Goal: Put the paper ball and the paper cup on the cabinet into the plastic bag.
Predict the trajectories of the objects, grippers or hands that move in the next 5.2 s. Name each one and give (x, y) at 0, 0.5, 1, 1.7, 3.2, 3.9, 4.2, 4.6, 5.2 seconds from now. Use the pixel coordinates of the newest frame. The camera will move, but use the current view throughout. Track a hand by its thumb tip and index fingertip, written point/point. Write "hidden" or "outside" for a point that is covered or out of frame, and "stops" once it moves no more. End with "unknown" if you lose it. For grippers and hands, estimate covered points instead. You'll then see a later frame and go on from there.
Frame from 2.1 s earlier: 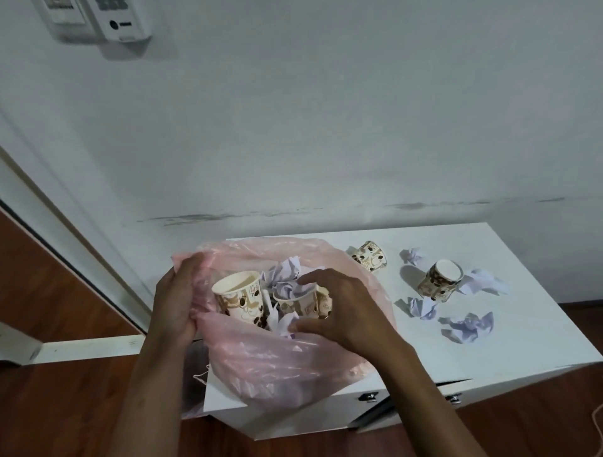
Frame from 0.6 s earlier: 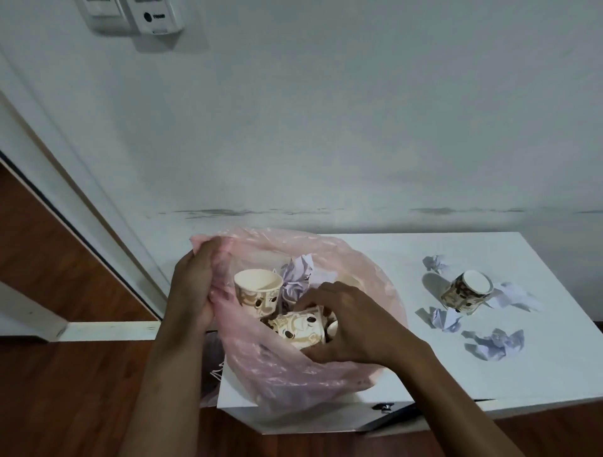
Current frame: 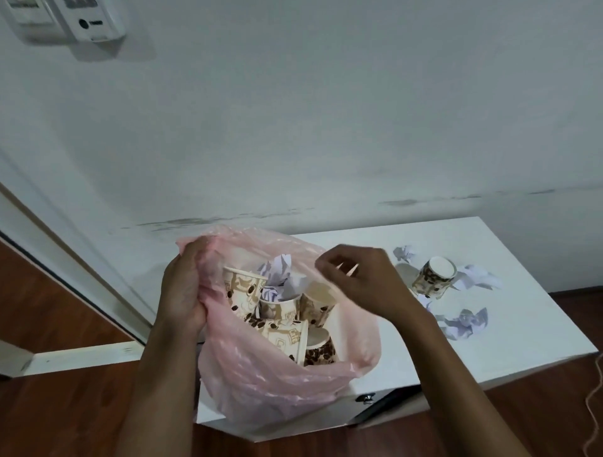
pink plastic bag: (283, 335) (286, 335) (279, 335) (267, 341) (351, 317) (350, 312) (354, 312) (351, 315) (340, 319)
coffee-patterned paper cup: (280, 311) (284, 308) (283, 308) (271, 315) (370, 291) (365, 289) (366, 289) hidden hidden
coffee-patterned paper cup: (283, 338) (285, 339) (282, 339) (282, 340) (366, 318) (363, 316) (365, 315) (364, 315) (355, 311)
crumpled paper ball: (424, 302) (377, 282) (319, 258) (259, 273) hidden hidden hidden hidden hidden
large crumpled paper ball: (465, 324) (465, 324) (465, 324) (465, 324) (465, 324) (480, 315) (492, 273) (357, 258) (323, 264)
left hand: (211, 236)/(217, 246) (223, 236)/(224, 249) (214, 237)/(219, 248) (200, 238)/(208, 248) (290, 247)/(287, 253) (289, 235)/(291, 242) (289, 231)/(289, 234) (292, 230)/(293, 234) (287, 230)/(290, 230)
right hand: (326, 259)/(326, 264) (408, 314)/(404, 301) (300, 273)/(304, 251) (265, 279)/(246, 266) (451, 272)/(440, 285) (470, 332)/(468, 316) (480, 278)/(484, 263) (359, 268)/(357, 254) (337, 272)/(328, 268)

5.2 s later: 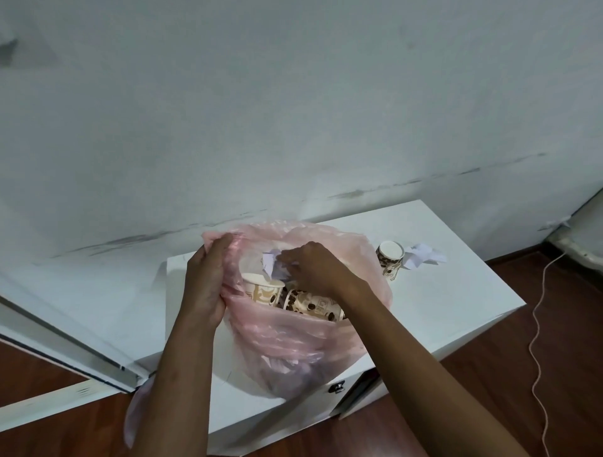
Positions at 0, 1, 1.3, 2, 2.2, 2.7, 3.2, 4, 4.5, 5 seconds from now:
pink plastic bag: (297, 316) (279, 311) (271, 319) (265, 317) (268, 311) (273, 304) (271, 302) (262, 311) (260, 311) (283, 304)
coffee-patterned paper cup: hidden (283, 284) hidden hidden hidden (273, 275) (270, 277) hidden hidden (279, 275)
coffee-patterned paper cup: (312, 305) (297, 306) (298, 305) (294, 303) (293, 303) (290, 301) (286, 303) (276, 303) (281, 301) (295, 301)
coffee-patterned paper cup: (389, 258) (372, 234) (271, 264) (241, 302) (241, 307) (245, 308) (241, 311) (232, 315) (237, 311) (258, 310)
large crumpled paper ball: (275, 264) (269, 263) (264, 262) (255, 258) (255, 259) (263, 253) (258, 253) (254, 258) (251, 261) (277, 251)
small crumpled paper ball: (355, 242) (355, 242) (355, 242) (355, 242) (355, 242) (352, 246) (350, 248) (236, 254) (221, 267) (250, 256)
left hand: (233, 235)/(236, 234) (200, 238)/(203, 240) (198, 240)/(203, 241) (188, 242)/(197, 248) (192, 239)/(199, 242) (207, 231)/(211, 235) (197, 235)/(205, 238) (176, 239)/(187, 246) (191, 233)/(201, 241) (228, 227)/(236, 235)
right hand: (292, 270)/(283, 267) (366, 228)/(380, 206) (280, 257)/(286, 224) (234, 315)/(234, 293) (242, 320)/(231, 311) (340, 235)/(345, 224) (353, 258)/(350, 247) (237, 255)/(239, 246) (259, 228)/(261, 232) (380, 253)/(396, 236)

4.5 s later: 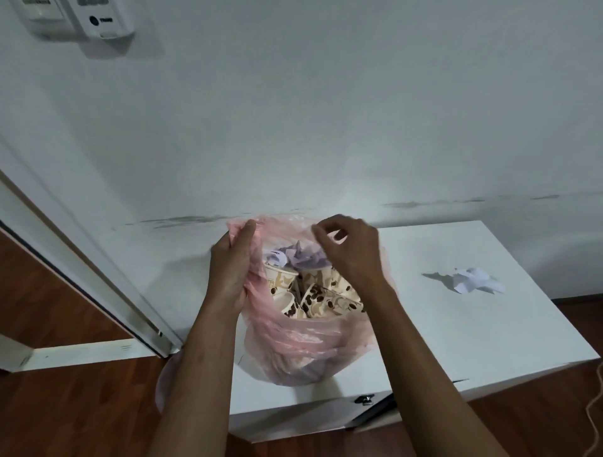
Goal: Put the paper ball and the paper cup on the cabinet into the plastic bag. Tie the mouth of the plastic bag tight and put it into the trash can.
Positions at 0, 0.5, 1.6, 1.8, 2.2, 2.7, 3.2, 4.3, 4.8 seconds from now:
pink plastic bag: (306, 307) (329, 305) (321, 305) (312, 308) (311, 309) (297, 312) (282, 300) (5, 363) (69, 381)
coffee-patterned paper cup: hidden (328, 275) (323, 277) (322, 277) (310, 275) (297, 272) (284, 270) (7, 319) (70, 337)
coffee-patterned paper cup: (328, 302) (342, 304) (338, 305) (337, 304) (324, 300) (315, 296) (307, 293) hidden hidden
coffee-patterned paper cup: (285, 302) (304, 306) (298, 307) (294, 304) (291, 300) (283, 300) (260, 302) hidden hidden
large crumpled paper ball: (306, 256) (330, 252) (321, 254) hidden hidden hidden (281, 245) outside (38, 305)
small crumpled paper ball: (276, 258) (306, 252) (294, 252) (290, 256) hidden hidden hidden hidden hidden
long crumpled paper piece: (477, 281) (477, 281) (399, 217) (333, 231) (275, 266) (268, 269) (250, 274) outside outside
left hand: (252, 221)/(260, 230) (287, 221)/(292, 230) (272, 221)/(278, 227) (266, 222)/(273, 227) (258, 225)/(263, 233) (246, 228)/(251, 235) (209, 233)/(217, 237) outside outside
right hand: (316, 226)/(316, 230) (431, 271)/(452, 256) (413, 212)/(404, 230) (337, 222)/(340, 243) (288, 270)/(272, 266) (284, 267)/(268, 267) (354, 247)/(349, 257) (146, 213)/(134, 222) (199, 215)/(188, 226)

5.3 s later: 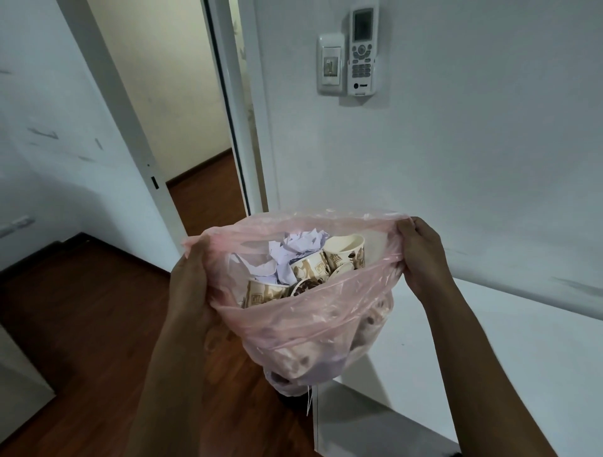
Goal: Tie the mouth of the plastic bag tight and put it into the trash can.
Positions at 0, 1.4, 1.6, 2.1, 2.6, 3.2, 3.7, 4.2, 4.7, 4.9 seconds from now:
pink plastic bag: (306, 296) (191, 299) (212, 297) (250, 260) (329, 238) (375, 266) (382, 250) (381, 255) (372, 249) (369, 255)
coffee-patterned paper cup: (310, 268) (199, 283) (222, 283) (256, 249) (340, 227) hidden hidden hidden hidden hidden
coffee-patterned paper cup: hidden (194, 306) (215, 305) (249, 265) (328, 246) hidden hidden hidden hidden hidden
coffee-patterned paper cup: hidden (164, 312) (186, 308) (223, 263) (306, 237) hidden hidden hidden hidden hidden
large crumpled paper ball: (304, 242) (198, 267) (222, 268) (259, 236) (348, 211) hidden hidden hidden hidden hidden
long crumpled paper piece: (265, 268) (171, 278) (196, 277) (235, 241) (323, 213) hidden hidden hidden hidden hidden
left hand: (202, 233)/(215, 242) (143, 253)/(152, 258) (172, 253)/(180, 260) (217, 213)/(223, 222) (316, 182)/(319, 187) (362, 195)/(348, 195) (351, 197)/(375, 176) (365, 190)/(371, 178) (385, 172)/(396, 178) (394, 190)/(396, 184)
right hand: (399, 225)/(388, 230) (272, 271)/(265, 273) (284, 274)/(281, 276) (322, 250)/(317, 256) (421, 238)/(417, 248) (520, 288)/(513, 301) (501, 228)/(487, 229) (491, 236)/(487, 224) (441, 204)/(441, 197) (431, 204)/(425, 210)

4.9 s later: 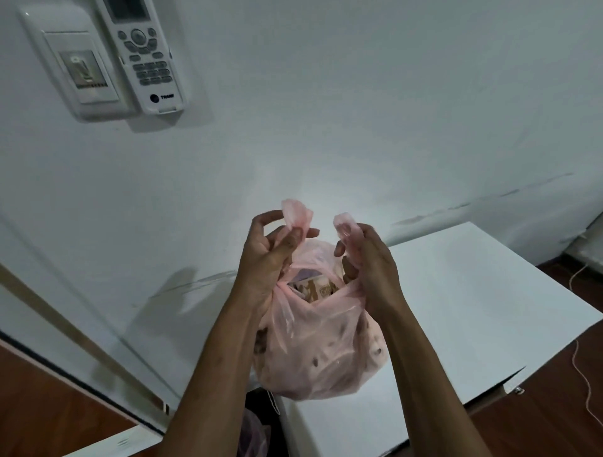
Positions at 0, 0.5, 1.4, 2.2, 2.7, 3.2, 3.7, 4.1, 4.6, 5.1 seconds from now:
pink plastic bag: (318, 325) (321, 329) (323, 337) (318, 303) (321, 290) (311, 304) (204, 341) (147, 422) (189, 439) (219, 444)
left hand: (299, 229)/(291, 219) (330, 263)/(331, 247) (301, 243)/(311, 255) (268, 260)/(275, 261) (291, 234)/(287, 237) (254, 245)/(252, 251) (131, 288)/(139, 298) (84, 381)/(91, 390) (164, 419)/(162, 434) (216, 444)/(199, 443)
right hand: (350, 229)/(341, 235) (322, 268)/(312, 262) (340, 264)/(327, 257) (370, 286)/(359, 283) (386, 248)/(374, 252) (375, 250)/(365, 260) (219, 278)/(231, 289) (152, 395)/(184, 375) (202, 426)/(215, 424) (228, 447)/(237, 435)

